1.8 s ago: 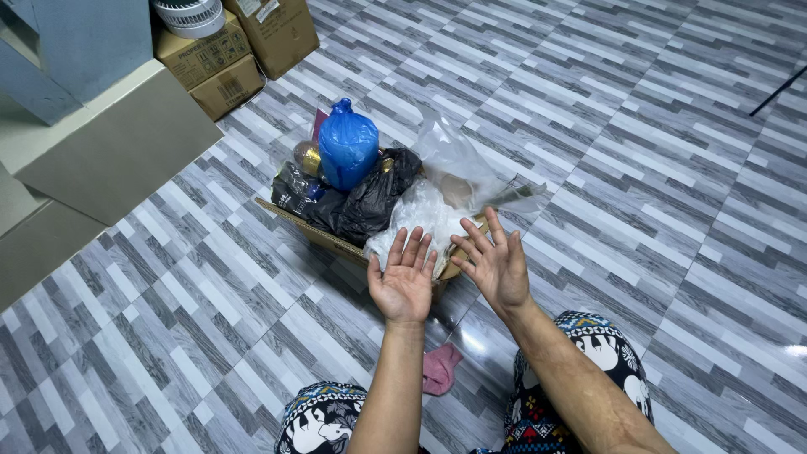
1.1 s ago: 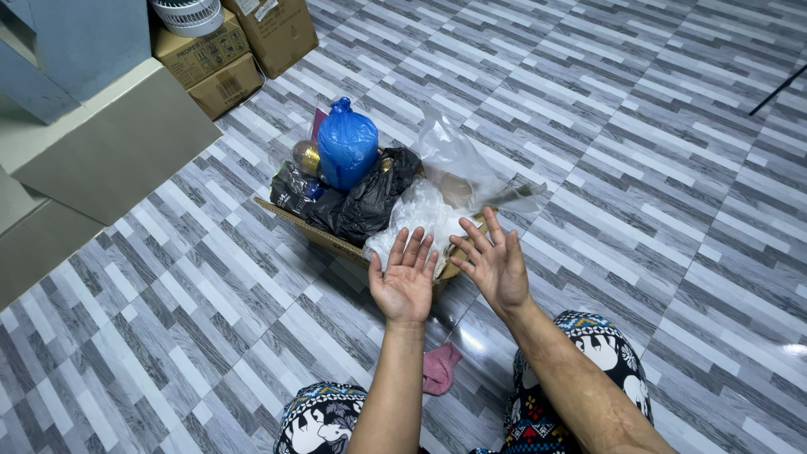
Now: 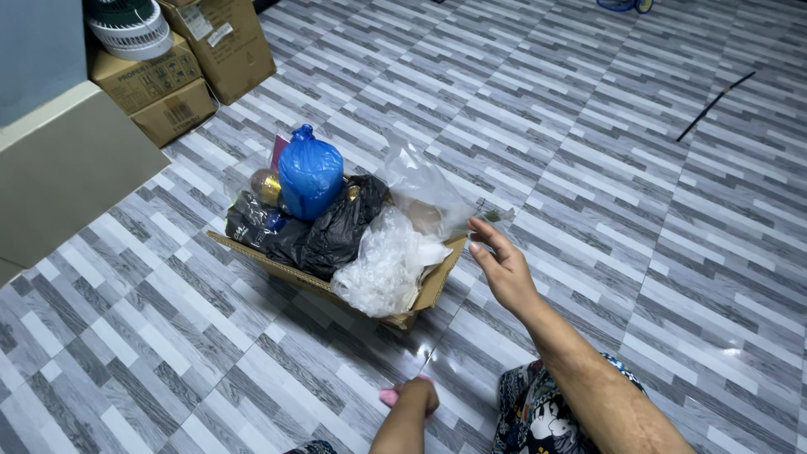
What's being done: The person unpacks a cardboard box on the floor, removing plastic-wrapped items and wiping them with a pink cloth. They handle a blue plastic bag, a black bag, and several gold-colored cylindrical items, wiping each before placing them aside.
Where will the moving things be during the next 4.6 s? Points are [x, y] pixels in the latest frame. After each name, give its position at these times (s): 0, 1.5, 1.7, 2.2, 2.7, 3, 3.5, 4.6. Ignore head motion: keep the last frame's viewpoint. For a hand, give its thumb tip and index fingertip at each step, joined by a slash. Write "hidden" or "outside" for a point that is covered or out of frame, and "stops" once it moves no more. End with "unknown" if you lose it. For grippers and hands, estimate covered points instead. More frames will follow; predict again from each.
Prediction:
pink cloth: [390, 396] [483, 307] [465, 322] [465, 342] [465, 331] [467, 326] [483, 315] [514, 283]
clear plastic bag: [385, 265] [395, 254] [401, 254] [394, 287] [395, 293] [409, 296] [424, 288] [396, 316]
left hand: [435, 404]/[427, 392] [364, 260]/[360, 255] [387, 271]/[382, 265] [391, 274]/[356, 261] [386, 261]/[381, 253] [410, 277]/[405, 255] [399, 286]/[364, 264] [364, 295]/[360, 266]
right hand: [471, 247]/[470, 220] [445, 266]/[448, 245] [419, 289]/[437, 233] [424, 328]/[427, 323] [422, 290]/[420, 255] [447, 275]/[432, 260] [470, 252]/[458, 242] [428, 290]/[421, 227]

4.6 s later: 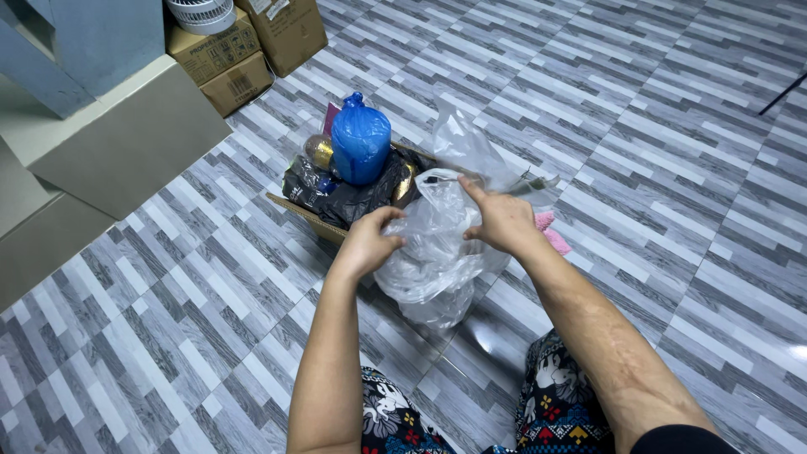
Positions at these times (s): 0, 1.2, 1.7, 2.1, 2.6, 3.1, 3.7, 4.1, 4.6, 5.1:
pink cloth: [551, 232] [539, 234] [587, 233] [585, 234] [577, 240] [706, 245] [680, 257] [546, 291] [571, 276] [551, 238]
clear plastic bag: [432, 259] [439, 262] [446, 253] [454, 242] [474, 227] [529, 258] [548, 274] [513, 294] [479, 322] [487, 337]
plastic-wrapped oval plates: hidden [438, 234] [437, 219] [391, 187] [333, 169] [423, 189] [439, 199] [440, 209] [434, 210] [445, 222]
left hand: [403, 240]/[401, 214] [430, 241]/[414, 238] [419, 245]/[405, 204] [370, 206]/[371, 179] [317, 186]/[336, 170] [397, 195]/[413, 192] [417, 201]/[428, 202] [416, 211]/[429, 211] [408, 212]/[422, 214] [424, 222]/[422, 215]
right hand: [466, 241]/[462, 180] [470, 200]/[473, 193] [525, 182]/[535, 180] [519, 187]/[530, 186] [566, 179]/[569, 177] [603, 209]/[610, 205] [629, 230]/[626, 224] [517, 242]/[521, 240] [513, 315]/[534, 305] [475, 228]/[472, 203]

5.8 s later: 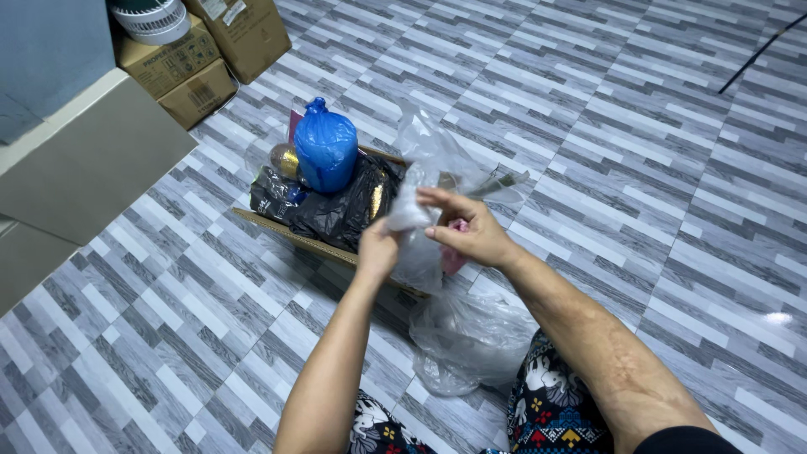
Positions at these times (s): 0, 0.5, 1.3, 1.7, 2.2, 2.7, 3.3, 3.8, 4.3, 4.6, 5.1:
pink cloth: [453, 250] [480, 268] [493, 268] [475, 270] [463, 268] [478, 268] [463, 272] [492, 270] [471, 294] [450, 285] [445, 268]
plastic-wrapped oval plates: [417, 236] [413, 235] [433, 232] [429, 232] [421, 239] [417, 243] [424, 238] [405, 246] [396, 247] [389, 244] [393, 226]
left hand: [409, 227]/[406, 211] [389, 224]/[389, 210] [415, 251]/[420, 239] [434, 249]/[417, 247] [401, 244]/[384, 232] [378, 230]/[384, 226] [400, 232]/[398, 218] [420, 273]/[412, 244] [409, 268]/[398, 249] [394, 254]/[384, 234] [393, 243]/[389, 224]
right hand: [431, 229]/[422, 187] [431, 237]/[437, 216] [450, 205]/[445, 227] [440, 224]/[436, 223] [438, 220]/[441, 208] [446, 231]/[443, 230] [432, 236]/[426, 217] [452, 232]/[452, 243] [430, 265]/[425, 276] [422, 245]/[421, 243] [421, 229]/[419, 228]

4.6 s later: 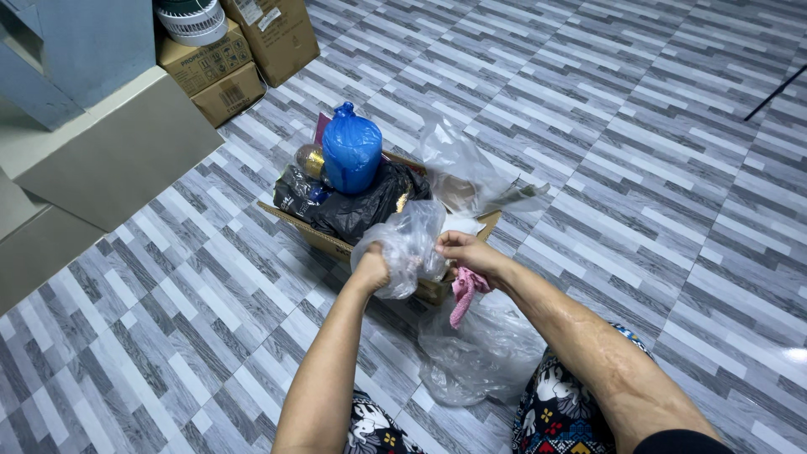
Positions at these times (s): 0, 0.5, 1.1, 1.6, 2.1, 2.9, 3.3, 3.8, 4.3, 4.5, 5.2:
pink cloth: [464, 291] [460, 273] [469, 263] [488, 260] [496, 251] [518, 251] [530, 246] [541, 237] [493, 281] [489, 284] [504, 284]
plastic-wrapped oval plates: [406, 247] [411, 229] [419, 232] [444, 232] [445, 233] [420, 225] [424, 241] [446, 250] [449, 226] [449, 220] [421, 208]
left hand: [410, 257]/[401, 236] [410, 246]/[407, 227] [406, 243]/[410, 225] [423, 248]/[426, 235] [416, 249]/[420, 244] [421, 245]/[397, 217] [435, 270]/[415, 233] [443, 294]/[450, 248] [447, 271]/[443, 247] [448, 267]/[439, 236] [435, 248]/[390, 211]
right hand: [438, 250]/[438, 248] [439, 233]/[437, 233] [450, 219]/[449, 208] [481, 191]/[470, 198] [496, 185]/[485, 189] [435, 241]/[443, 203] [458, 229]/[449, 204] [462, 234]/[450, 213] [428, 299]/[404, 291] [419, 329]/[398, 308] [467, 238]/[467, 248]

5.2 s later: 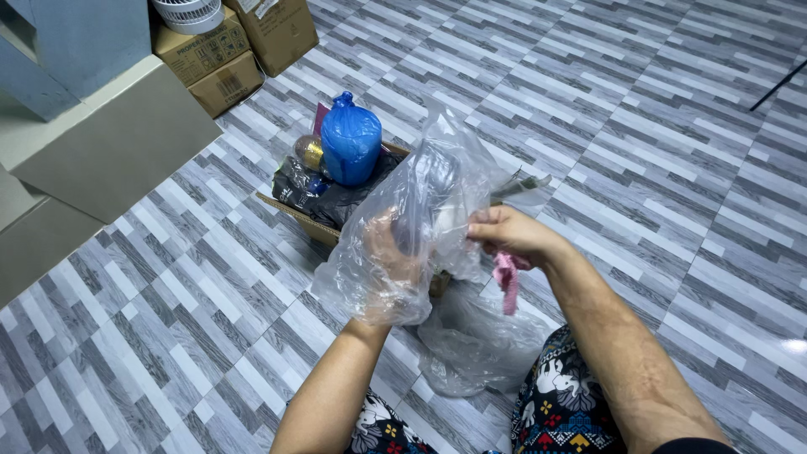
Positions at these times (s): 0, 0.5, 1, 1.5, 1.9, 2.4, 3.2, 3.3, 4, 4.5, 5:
pink cloth: [507, 277] [507, 279] [453, 305] [520, 231] [473, 277] [489, 263] [472, 281] [470, 281] [475, 277] [517, 276] [507, 280]
plastic-wrapped oval plates: [424, 199] [393, 185] [398, 195] [432, 184] [438, 189] [476, 176] [444, 195] [441, 196] [423, 193] [456, 223] [452, 238]
left hand: [438, 240]/[393, 202] [408, 216]/[355, 202] [417, 215]/[364, 195] [426, 224]/[379, 193] [463, 242]/[401, 209] [436, 261]/[415, 213] [441, 229]/[400, 194] [436, 227]/[397, 196] [427, 225]/[406, 199] [413, 252]/[420, 222] [434, 278]/[452, 232]
right hand: [470, 230]/[470, 240] [421, 338]/[413, 268] [392, 347]/[389, 340] [500, 187]/[527, 145] [458, 219]/[456, 198] [488, 199]/[477, 179] [448, 230]/[453, 188] [448, 230]/[450, 192] [443, 229]/[448, 191] [505, 183]/[471, 216] [470, 239]/[461, 227]

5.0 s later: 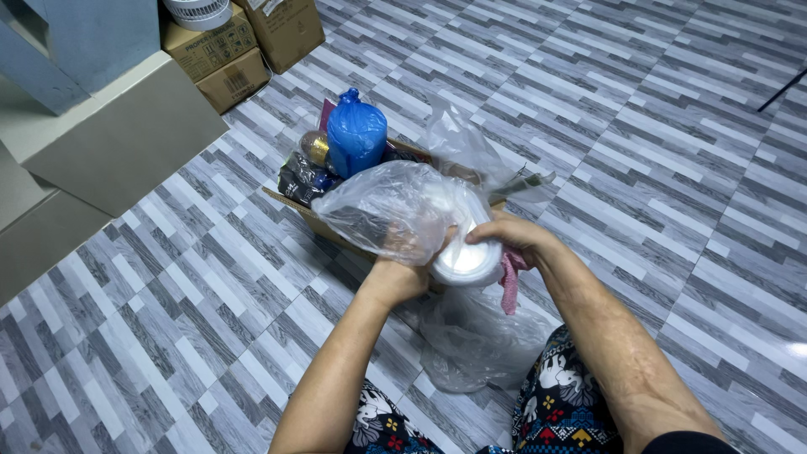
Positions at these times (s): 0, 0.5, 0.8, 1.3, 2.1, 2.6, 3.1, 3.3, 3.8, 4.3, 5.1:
pink cloth: [511, 277] [497, 275] [488, 274] [477, 270] [473, 273] [479, 274] [492, 209] [446, 224] [459, 214] [433, 231] [463, 191]
plastic-wrapped oval plates: [456, 236] [443, 228] [443, 217] [439, 216] [437, 216] [433, 221] [431, 233] [425, 221] [424, 229] [438, 240] [431, 235]
left hand: [438, 275]/[457, 230] [425, 228]/[385, 193] [448, 237]/[450, 244] [436, 239]/[387, 194] [431, 228]/[385, 199] [418, 234]/[397, 201] [420, 236]/[396, 215] [425, 232]/[403, 210] [417, 229]/[393, 212] [427, 244]/[408, 216] [415, 230]/[428, 220]
right hand: [474, 237]/[465, 225] [458, 238]/[460, 201] [454, 225]/[459, 200] [456, 227]/[466, 194] [449, 226]/[465, 191] [444, 237]/[456, 203] [506, 177]/[514, 162] [433, 245]/[442, 201] [453, 219]/[452, 198] [444, 241]/[426, 217] [466, 216]/[452, 193]

